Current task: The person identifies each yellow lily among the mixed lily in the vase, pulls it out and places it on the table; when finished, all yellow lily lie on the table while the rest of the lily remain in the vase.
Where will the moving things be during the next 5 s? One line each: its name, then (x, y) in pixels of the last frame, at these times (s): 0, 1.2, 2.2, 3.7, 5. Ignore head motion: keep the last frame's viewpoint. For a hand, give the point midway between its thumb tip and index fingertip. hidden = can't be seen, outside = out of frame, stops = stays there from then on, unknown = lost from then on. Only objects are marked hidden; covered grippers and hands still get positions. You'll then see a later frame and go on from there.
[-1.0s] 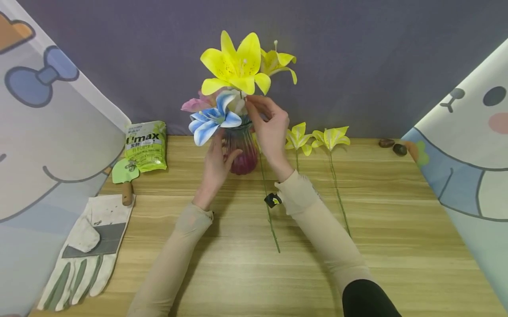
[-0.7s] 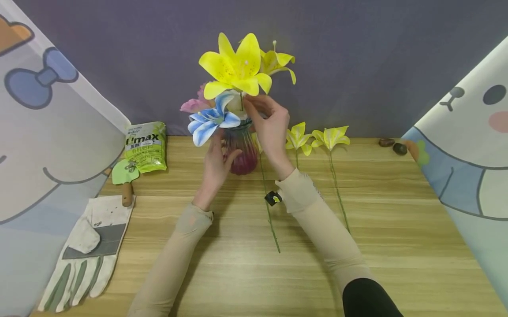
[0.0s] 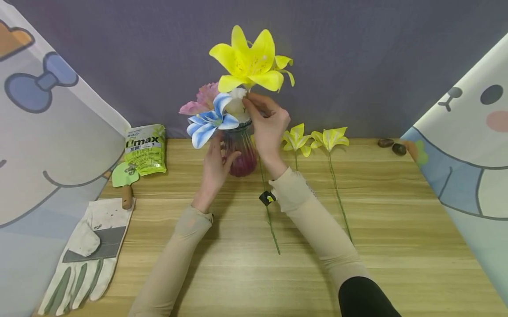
yellow lily with green stem: (248, 65) (289, 54) (451, 14) (368, 135) (364, 145)
right hand: (243, 94) (268, 78) (378, 35) (377, 154) (376, 161)

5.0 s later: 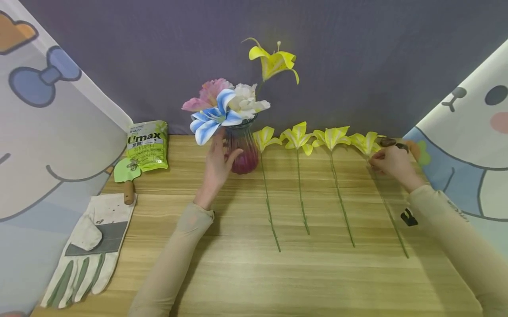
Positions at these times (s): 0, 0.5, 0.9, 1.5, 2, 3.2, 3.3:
yellow lily with green stem: (274, 63) (274, 63) (274, 63) (274, 63) (274, 64) (318, 44) (322, 41)
right hand: (377, 160) (345, 133) (292, 99) (267, 86) (258, 86) (287, 63) (289, 62)

